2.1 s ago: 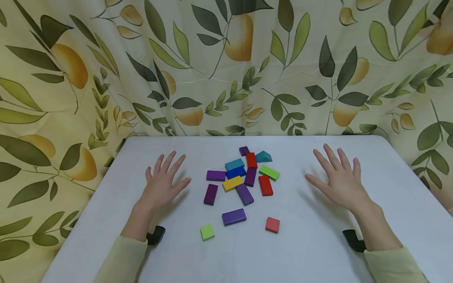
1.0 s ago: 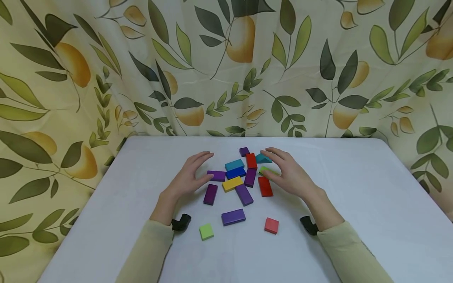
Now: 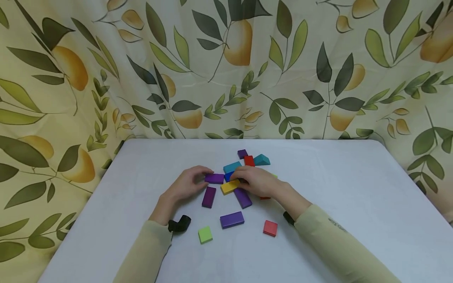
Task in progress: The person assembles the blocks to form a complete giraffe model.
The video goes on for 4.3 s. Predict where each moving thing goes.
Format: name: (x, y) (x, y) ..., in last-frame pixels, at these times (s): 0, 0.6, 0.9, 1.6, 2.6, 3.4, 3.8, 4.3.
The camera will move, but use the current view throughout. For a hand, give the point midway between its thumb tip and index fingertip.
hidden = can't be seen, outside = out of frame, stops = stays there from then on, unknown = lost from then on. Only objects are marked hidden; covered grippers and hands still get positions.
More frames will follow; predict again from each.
bright purple rectangular block: (214, 178) (215, 179) (217, 180) (223, 183) (226, 187) (228, 187) (232, 187) (232, 187)
yellow rectangular block: (229, 187) (229, 187) (231, 188) (233, 192) (228, 196) stops
violet rectangular block: (243, 198) (243, 198) (245, 203) (247, 210) (248, 214) (248, 214) (248, 213) (247, 207)
left hand: (219, 178) (219, 179) (220, 180) (226, 183) (232, 186) (234, 189) (238, 195) (238, 195)
right hand: (242, 184) (241, 186) (243, 187) (246, 193) (243, 198) (245, 197) (252, 207) (256, 213)

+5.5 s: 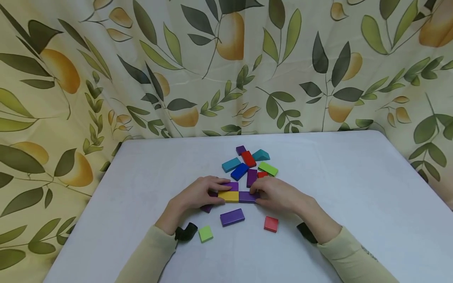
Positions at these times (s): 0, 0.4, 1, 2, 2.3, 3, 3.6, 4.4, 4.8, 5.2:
red rectangular block: (263, 175) (263, 175) (263, 175) (263, 175) (263, 175) (263, 175) (262, 182) (264, 189) (256, 192) (251, 194)

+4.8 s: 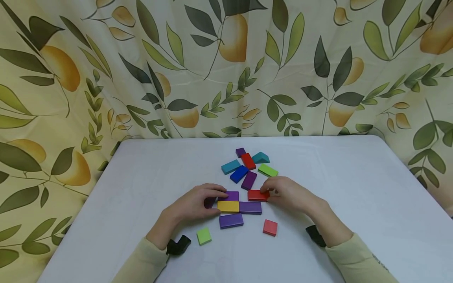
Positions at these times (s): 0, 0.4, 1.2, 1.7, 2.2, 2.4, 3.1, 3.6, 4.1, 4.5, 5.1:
red rectangular block: (258, 195) (253, 196) (248, 197) stops
right hand: (271, 196) (264, 201) (261, 205) (261, 205) (261, 205) (260, 205) (260, 205) (260, 205) (260, 205) (260, 205) (261, 190)

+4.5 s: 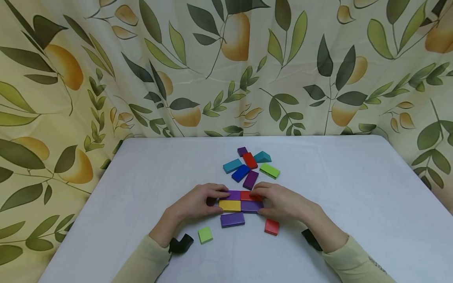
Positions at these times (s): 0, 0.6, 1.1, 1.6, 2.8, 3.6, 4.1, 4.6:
blue rectangular block: (241, 173) (241, 173) (241, 173) (239, 174) (250, 212) (258, 229) stops
right hand: (261, 204) (263, 190) (251, 176) (244, 177) (256, 216) (263, 231) (265, 230) (266, 228)

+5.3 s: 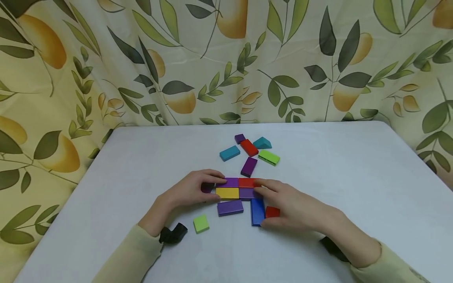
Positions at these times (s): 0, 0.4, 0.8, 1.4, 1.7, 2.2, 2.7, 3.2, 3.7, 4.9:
violet rectangular block: (230, 208) (230, 208) (230, 208) (230, 208) (233, 207) (232, 211) (230, 214) (222, 214) stops

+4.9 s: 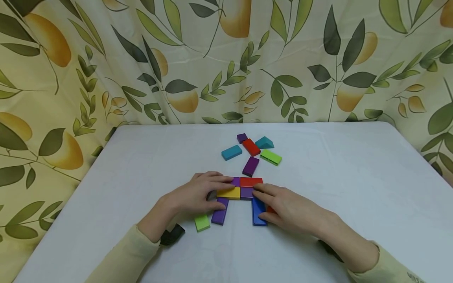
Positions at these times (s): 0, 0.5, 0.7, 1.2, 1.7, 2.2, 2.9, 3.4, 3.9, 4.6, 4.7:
light green square block: (202, 223) (202, 223) (202, 223) (202, 223) (202, 223) (202, 223) (202, 223) (201, 222) (204, 232) (218, 231) (219, 230)
left hand: (240, 197) (241, 195) (241, 196) (241, 196) (241, 196) (241, 196) (226, 200) (210, 223) (213, 231) (226, 235) (226, 235)

